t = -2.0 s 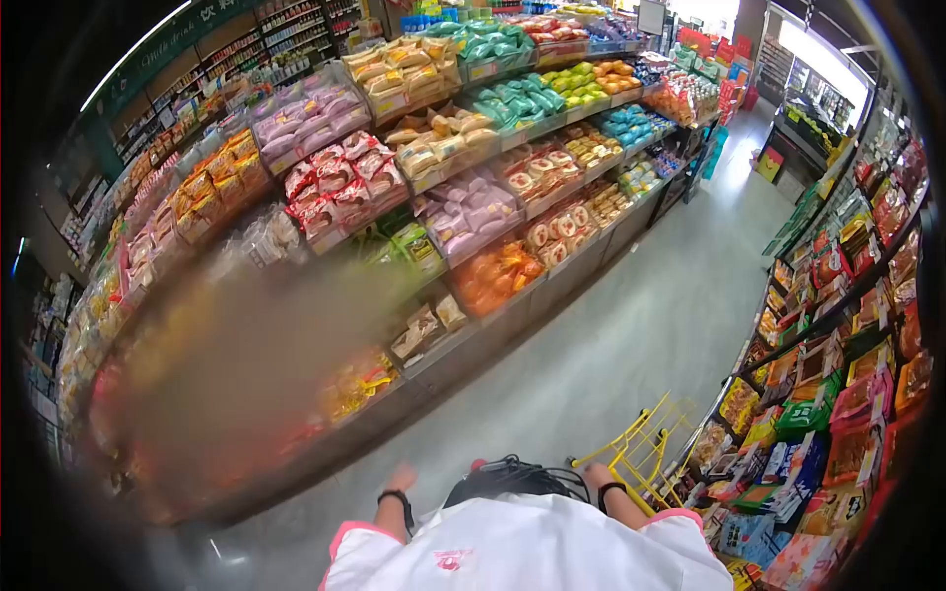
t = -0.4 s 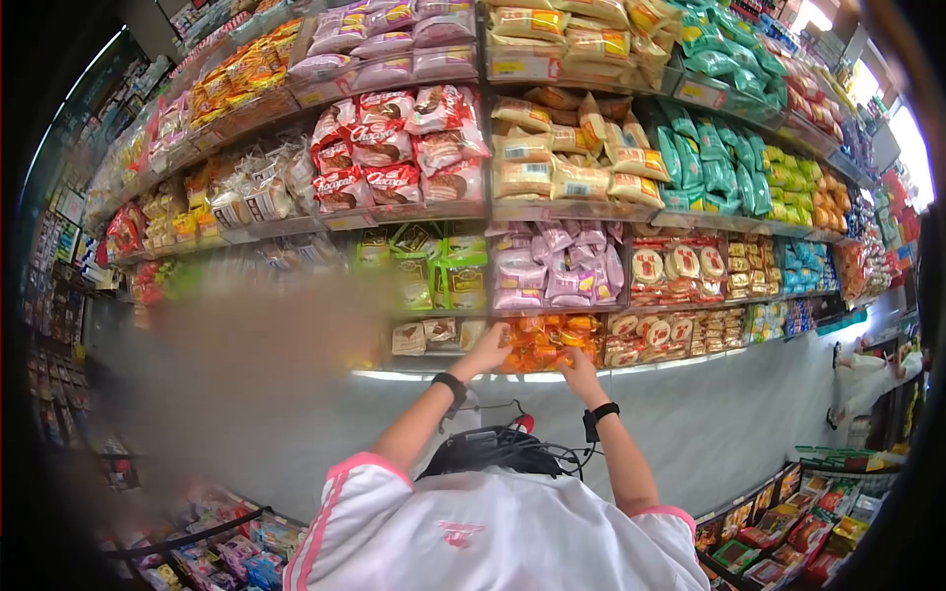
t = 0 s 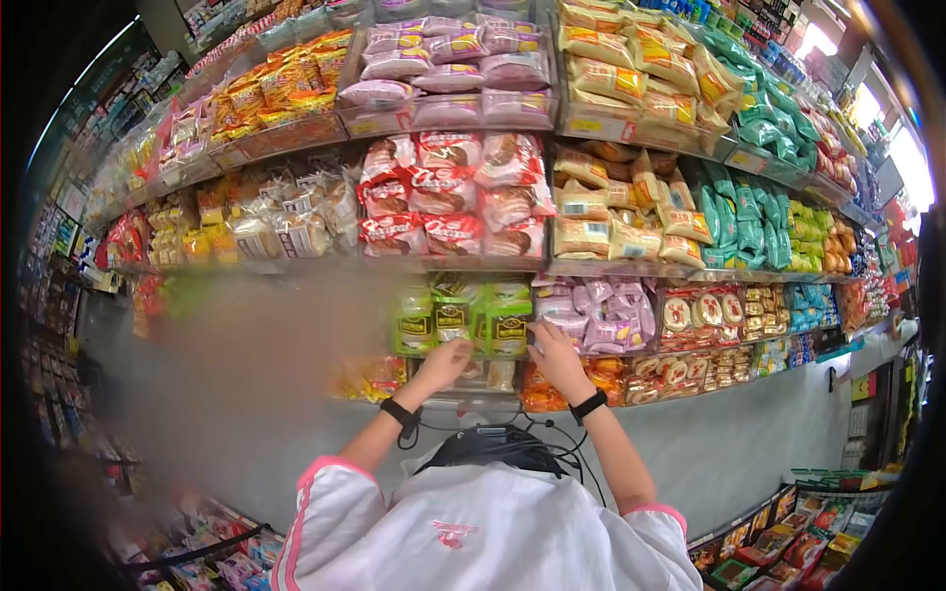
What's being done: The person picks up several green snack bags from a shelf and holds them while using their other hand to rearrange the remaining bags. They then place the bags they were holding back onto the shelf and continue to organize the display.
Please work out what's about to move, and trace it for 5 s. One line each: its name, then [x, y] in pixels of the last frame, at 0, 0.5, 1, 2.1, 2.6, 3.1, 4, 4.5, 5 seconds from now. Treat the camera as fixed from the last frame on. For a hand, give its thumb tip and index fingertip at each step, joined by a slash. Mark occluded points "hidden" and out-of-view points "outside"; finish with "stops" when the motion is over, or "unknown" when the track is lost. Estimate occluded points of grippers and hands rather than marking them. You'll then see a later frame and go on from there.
bunch of green snack bags: [470, 325] [470, 325] [426, 348] [464, 401] [499, 424] [645, 392] [513, 381] [609, 394] [552, 368]
left hand: [469, 357]/[471, 346] [454, 361]/[451, 336] [422, 369]/[414, 365] [475, 439]/[464, 413] [493, 442]/[498, 429] [399, 315]/[408, 318] [467, 416]/[480, 399] [456, 341]/[442, 321] [477, 343]/[459, 333]
right hand: [536, 349]/[533, 325] [505, 347]/[502, 340] [503, 328]/[495, 304] [456, 409]/[455, 384] [504, 453]/[491, 425] [655, 406]/[649, 391] [521, 387]/[514, 372] [625, 396]/[621, 383] [560, 365]/[567, 345]

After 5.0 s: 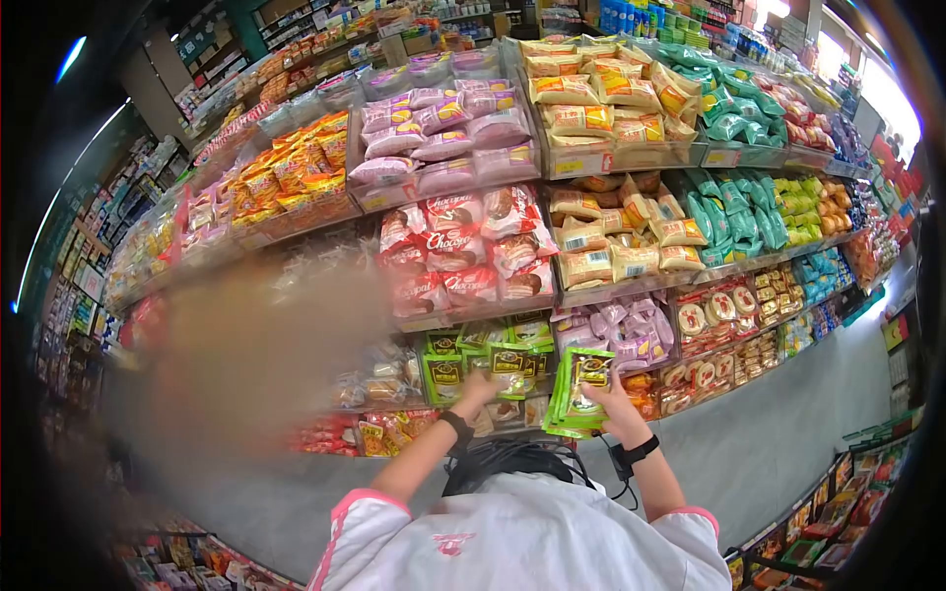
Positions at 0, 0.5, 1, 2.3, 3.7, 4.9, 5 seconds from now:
bunch of green snack bags: [581, 392] [563, 377] [638, 380] [576, 351] [427, 504] [407, 470] [401, 473]
left hand: [508, 383]/[490, 377] [540, 400]/[542, 377] [528, 337]/[521, 335] [450, 414]/[470, 381] [419, 533]/[429, 497] [392, 477]/[405, 454] [371, 479]/[404, 461]
right hand: [587, 387]/[591, 368] [572, 369]/[562, 366] [645, 377]/[639, 368] [604, 345]/[579, 336] [453, 500]/[466, 467] [434, 511]/[395, 504] [436, 508]/[396, 499]

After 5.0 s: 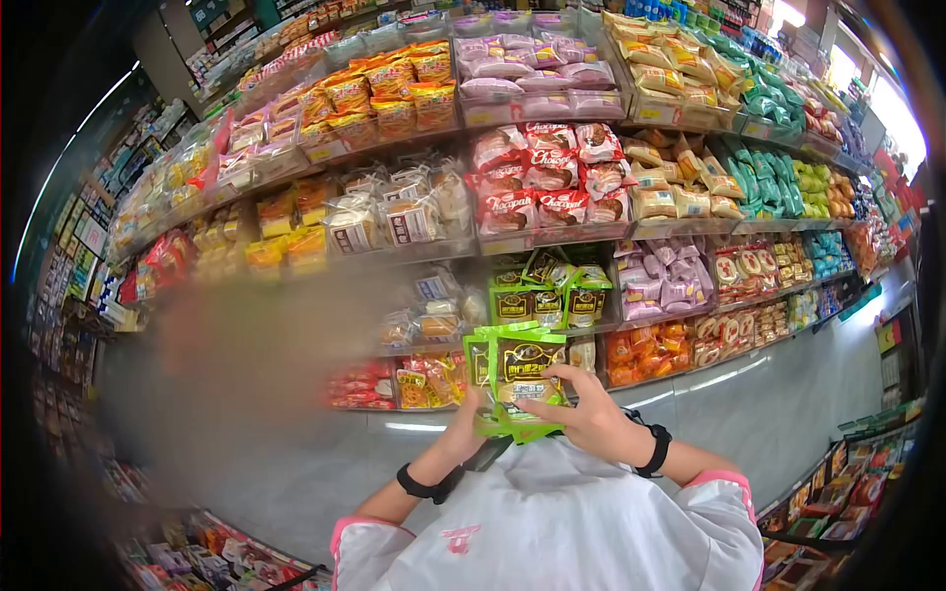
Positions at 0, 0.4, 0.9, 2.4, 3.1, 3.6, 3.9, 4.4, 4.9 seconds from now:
bunch of green snack bags: [517, 381] [502, 383] [460, 377] [535, 344] [612, 377] [613, 361] [620, 366] [606, 376] [576, 388]
left hand: [481, 393]/[508, 376] [504, 414]/[506, 393] [449, 405]/[444, 376] [536, 367]/[527, 353] [612, 379]/[599, 354] [602, 365]/[581, 348] [622, 416]/[580, 364] [609, 398]/[596, 379] [573, 393]/[574, 379]
right hand: [560, 416]/[523, 406] [556, 424]/[519, 419] [566, 287]/[576, 273] [637, 272]/[613, 271] [632, 317]/[626, 304] [627, 372]/[626, 301] [641, 369]/[616, 330] [640, 412]/[616, 333] [641, 387]/[593, 340]

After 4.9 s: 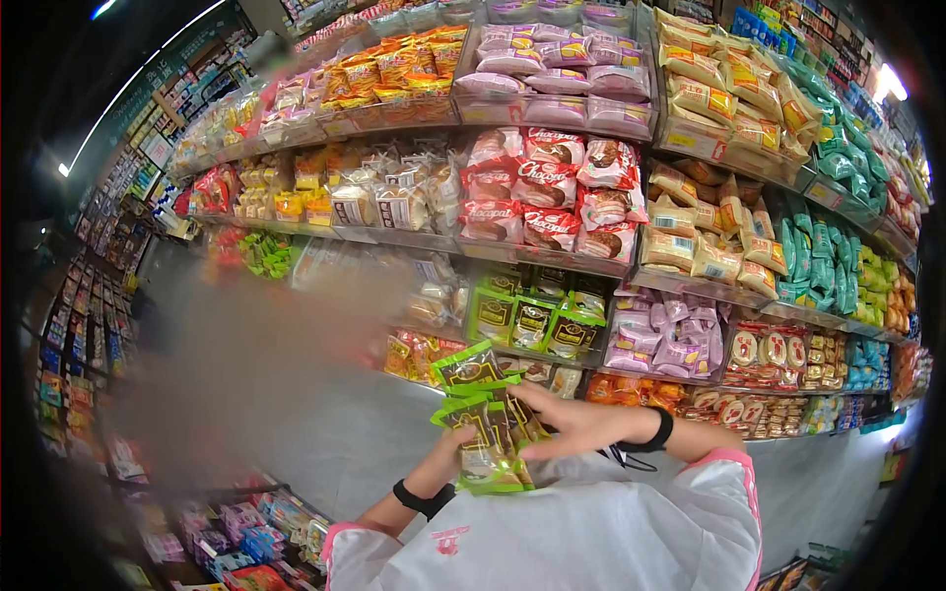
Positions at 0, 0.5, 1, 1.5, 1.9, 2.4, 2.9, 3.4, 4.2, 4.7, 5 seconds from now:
bunch of green snack bags: [485, 423] [435, 404] [400, 397] [402, 404] [406, 408] [406, 411] [406, 415] [417, 412] [436, 411] stops
green snack bag: hidden hidden hidden [541, 291] [541, 291] [543, 293] [539, 292] [545, 284] [559, 328] [541, 300] [537, 294]
left hand: [473, 427]/[493, 411] [409, 401]/[434, 397] [374, 398]/[400, 388] [376, 409]/[397, 399] [384, 415]/[401, 402] unknown
right hand: [521, 458]/[502, 387] [535, 329]/[543, 303] [537, 327]/[542, 309] [552, 287]/[561, 270] [543, 296]/[563, 294] [543, 280]/[558, 273] [550, 283]/[575, 272] [539, 302]/[537, 293] [564, 356]/[562, 327] [550, 301]/[554, 284] [551, 293]/[565, 286]

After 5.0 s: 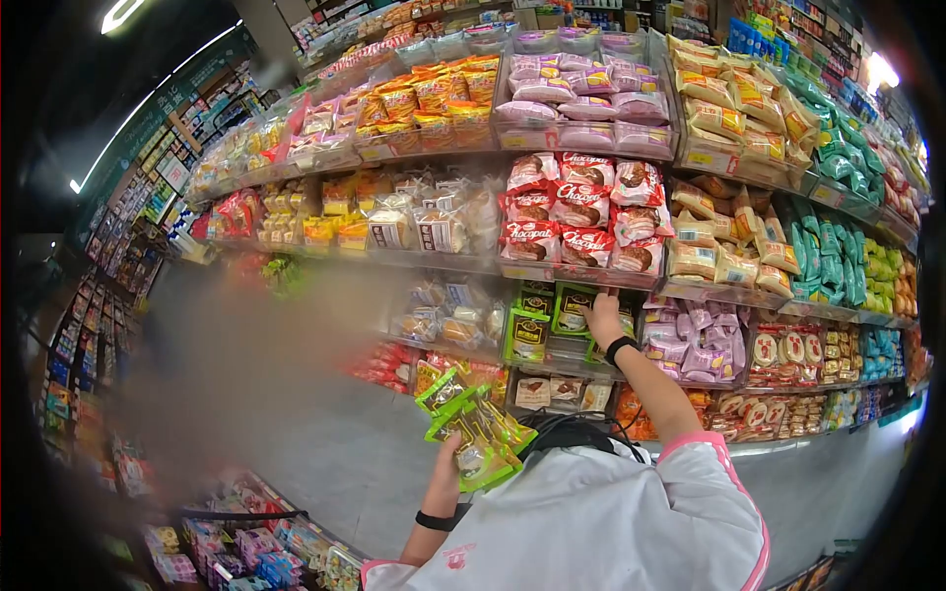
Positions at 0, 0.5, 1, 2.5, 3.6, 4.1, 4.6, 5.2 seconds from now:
bunch of green snack bags: [476, 428] [485, 426] [485, 428] [478, 415] [470, 411] [472, 413] [476, 413] [482, 392]
small stack of green snack bags: [594, 352] [594, 352] [599, 353] [558, 342] [565, 351] [566, 352] [554, 357] [565, 352]
left hand: [457, 433]/[471, 423] [464, 427]/[482, 417] [464, 429]/[483, 420] [470, 426]/[470, 411] [461, 421]/[465, 408] [466, 422]/[469, 410] [472, 424]/[473, 410] [491, 405]/[487, 388]
right hand: [582, 310]/[596, 303] [616, 348]/[609, 330] [611, 354]/[607, 344] [564, 336]/[557, 323] [573, 360]/[575, 347] [579, 356]/[585, 342] [559, 372]/[564, 354] [504, 412]/[521, 400]

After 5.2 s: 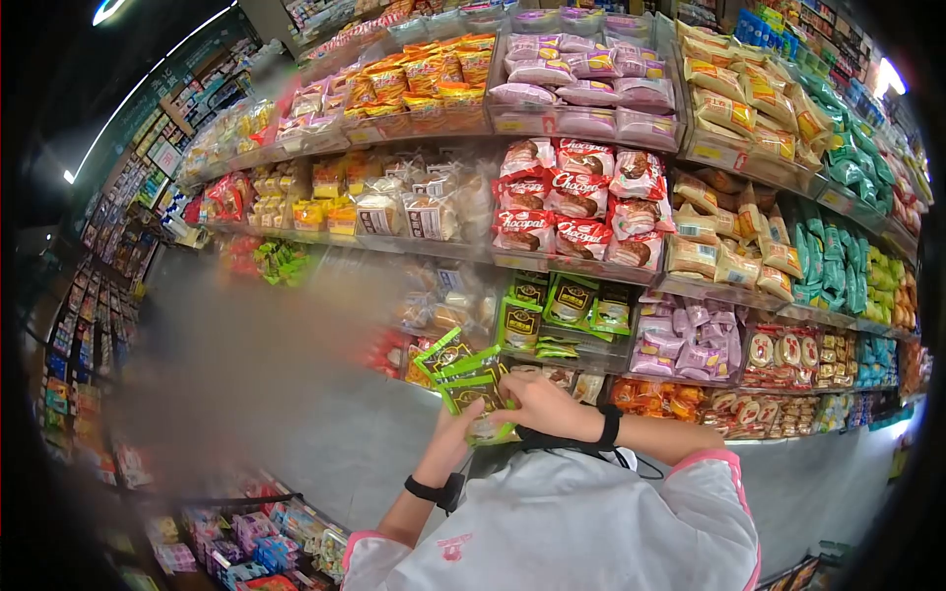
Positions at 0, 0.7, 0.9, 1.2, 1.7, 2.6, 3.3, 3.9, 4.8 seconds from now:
bunch of green snack bags: [470, 387] [467, 386] [462, 387] [465, 389] [469, 386] [460, 383] [461, 390] [466, 387] [423, 381]
green snack bag: [495, 392] [569, 314] [571, 306] [568, 313] [575, 289] [575, 289] [575, 289] hidden hidden
green snack bag: hidden hidden hidden hidden hidden [512, 362] [570, 309] [565, 306] [567, 295]
left hand: [479, 401]/[476, 382] [465, 396]/[460, 381] [458, 397]/[455, 382] [462, 399]/[459, 383] [468, 394]/[462, 376] [476, 398]/[472, 378] [458, 399]/[458, 383] [464, 398]/[464, 382] [434, 394]/[430, 379]
right hand: [491, 411]/[509, 398] [580, 315]/[579, 303] [577, 311]/[581, 298] [568, 324]/[575, 309] [550, 331]/[550, 322] [524, 358]/[524, 347] [579, 311]/[586, 312] [577, 309]/[581, 306] [565, 322]/[573, 308]

